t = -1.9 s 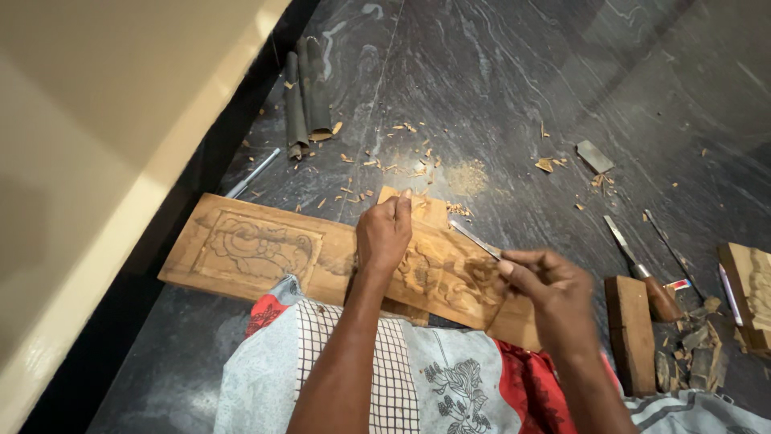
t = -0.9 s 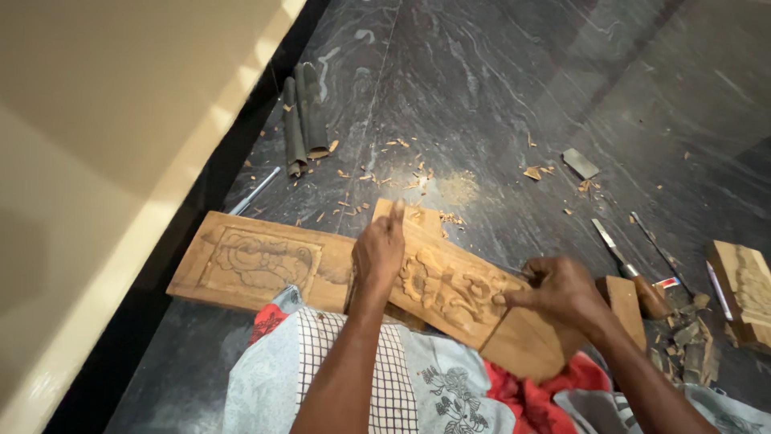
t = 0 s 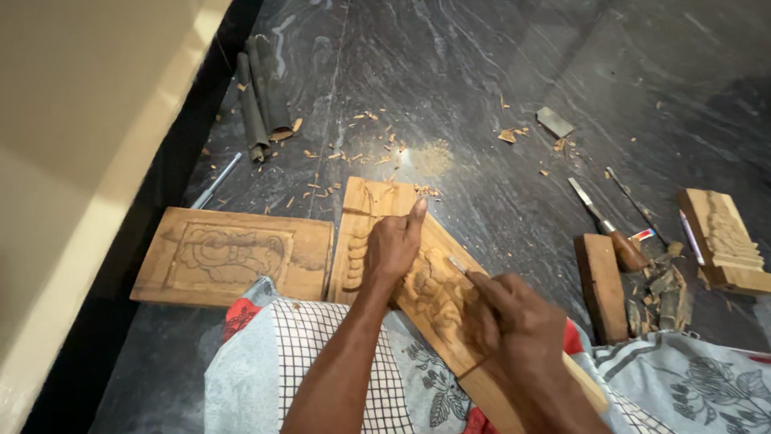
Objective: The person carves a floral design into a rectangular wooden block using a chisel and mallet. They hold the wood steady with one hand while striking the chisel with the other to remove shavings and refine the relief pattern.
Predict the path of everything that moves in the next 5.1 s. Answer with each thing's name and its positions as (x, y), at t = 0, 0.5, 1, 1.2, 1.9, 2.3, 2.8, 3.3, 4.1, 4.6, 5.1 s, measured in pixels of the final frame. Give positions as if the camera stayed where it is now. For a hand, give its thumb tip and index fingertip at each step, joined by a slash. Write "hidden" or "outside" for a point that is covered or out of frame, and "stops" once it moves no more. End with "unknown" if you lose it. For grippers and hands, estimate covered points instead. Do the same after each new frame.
narrow chisel with dark wooden handle: (489, 293) (475, 284) (474, 283) (472, 283) (471, 274) (484, 276) (479, 279) (476, 274) (487, 274) (479, 278) (475, 277)
right hand: (477, 299)/(474, 273) (458, 289)/(454, 274) (463, 293)/(455, 270) (462, 296)/(454, 273) (453, 285)/(453, 261) (474, 286)/(469, 261) (457, 283)/(459, 268) (457, 279)/(457, 265) (470, 290)/(475, 272) (456, 281)/(461, 269) (460, 282)/(458, 267)

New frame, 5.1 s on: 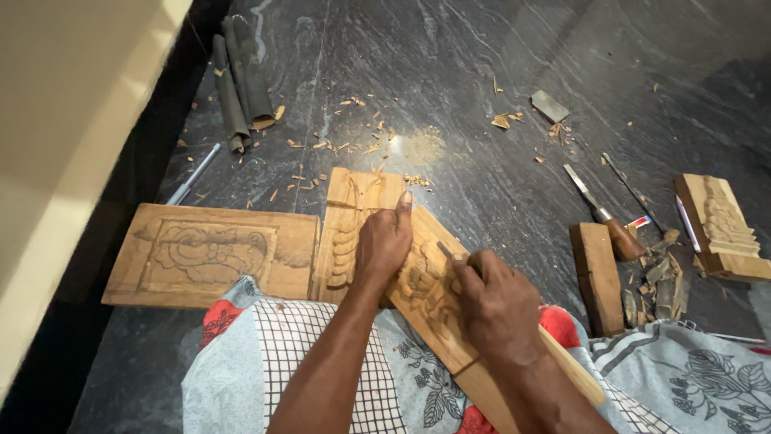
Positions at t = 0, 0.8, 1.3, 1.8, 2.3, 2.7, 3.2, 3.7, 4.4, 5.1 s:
narrow chisel with dark wooden handle: (473, 276) (481, 261) (478, 244) (479, 258) (475, 253) (529, 255) (584, 267) (557, 258) (486, 177) (440, 180)
left hand: (408, 194)/(400, 234) (407, 194)/(399, 232) (407, 192)/(400, 230) (408, 191)/(402, 229) (409, 192)/(403, 227) (415, 188)/(408, 227) (426, 194)/(417, 219) (436, 197)/(409, 235) (426, 196)/(411, 228) (419, 204)/(408, 230)
right hand: (458, 281)/(455, 266) (465, 282)/(460, 254) (466, 239)/(462, 230) (463, 277)/(457, 253) (458, 278)/(449, 242) (524, 260)/(524, 238) (580, 280)/(584, 254) (553, 270)/(551, 245) (488, 164)/(495, 139) (429, 178)/(434, 147)

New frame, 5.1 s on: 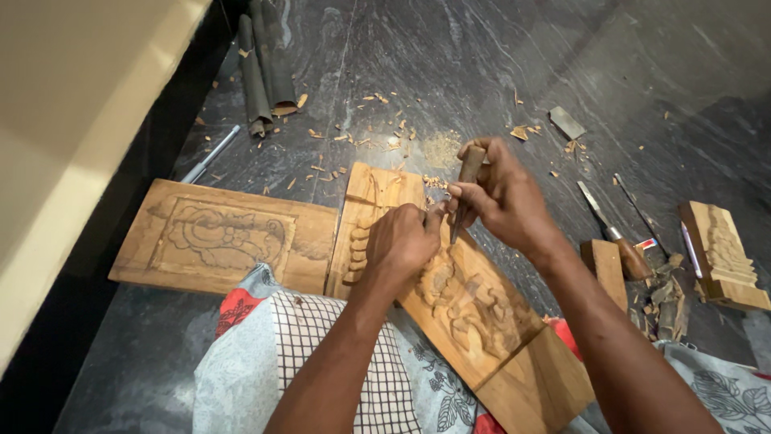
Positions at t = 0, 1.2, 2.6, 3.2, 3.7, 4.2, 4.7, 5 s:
narrow chisel with dark wooden handle: (465, 188) (503, 174) (523, 177) (491, 197) (466, 192) (495, 197) (464, 192) (510, 180)
left hand: (436, 210)/(421, 234) (450, 207)/(428, 237) (449, 207)/(428, 229) (453, 208)/(427, 234) (440, 208)/(427, 233) (445, 206)/(425, 235) (443, 211)/(429, 234) (448, 207)/(429, 235)
right hand: (454, 184)/(462, 155) (494, 164)/(508, 136) (512, 169)/(530, 134) (485, 190)/(502, 159) (456, 193)/(455, 165) (485, 189)/(501, 160) (452, 194)/(456, 166) (502, 169)/(516, 158)

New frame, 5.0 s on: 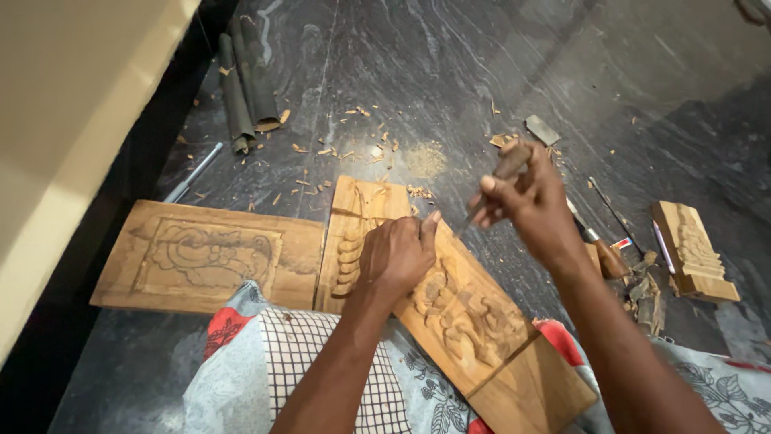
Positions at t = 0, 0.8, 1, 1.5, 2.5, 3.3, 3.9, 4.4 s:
narrow chisel with dark wooden handle: (496, 186) (507, 193) (517, 214) (505, 229) (513, 225) (499, 221) (531, 218) (513, 234)
left hand: (436, 213)/(419, 242) (440, 216)/(421, 240) (442, 216)/(420, 241) (440, 217)/(417, 242) (440, 260)/(450, 220) stops
right hand: (488, 175)/(501, 163) (499, 181)/(509, 152) (519, 209)/(535, 189) (499, 217)/(526, 201) (517, 217)/(523, 203) (494, 216)/(506, 204) (536, 205)/(536, 203) (505, 232)/(528, 218)

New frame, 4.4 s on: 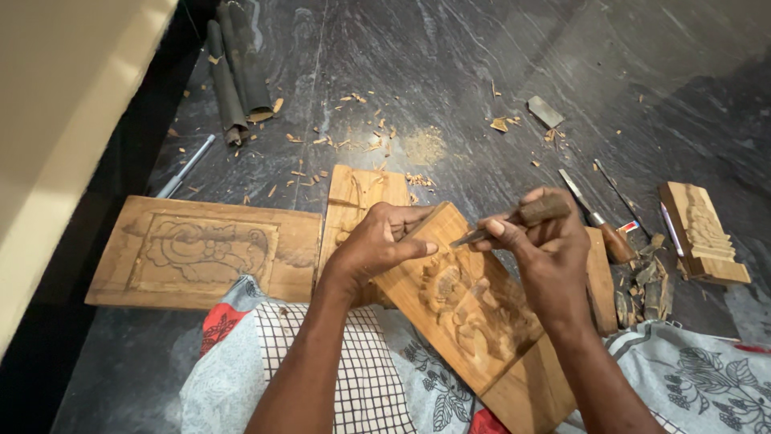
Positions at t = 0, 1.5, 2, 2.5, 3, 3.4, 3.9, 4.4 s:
narrow chisel with dark wooden handle: (507, 223) (507, 218) (485, 195) (509, 209) (497, 217) (505, 220) (515, 217) (502, 212)
right hand: (499, 221)/(523, 206) (497, 214)/(503, 204) (471, 206)/(492, 206) (498, 206)/(503, 198) (483, 219)/(493, 214) (491, 222)/(499, 218) (508, 211)/(507, 205) (491, 209)/(487, 213)

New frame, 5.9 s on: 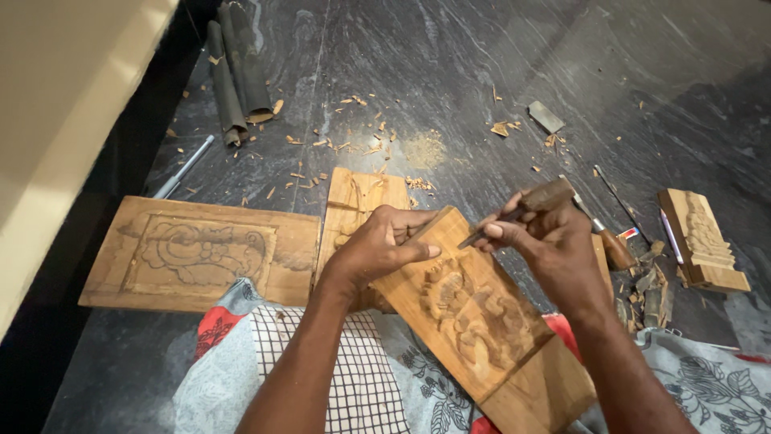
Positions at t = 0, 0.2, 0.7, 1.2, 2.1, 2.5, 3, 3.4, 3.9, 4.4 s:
narrow chisel with dark wooden handle: (514, 215) (504, 205) (492, 198) (519, 253) (506, 274) (512, 256) (510, 247) (498, 255) (564, 260) (515, 290)
right hand: (496, 219)/(501, 212) (491, 214)/(496, 214) (470, 222)/(472, 227) (494, 252)/(495, 262) (484, 271)/(488, 267) (489, 262)/(498, 263) (493, 265)/(478, 247) (478, 265)/(473, 261) (532, 252)/(536, 249) (495, 275)/(488, 264)

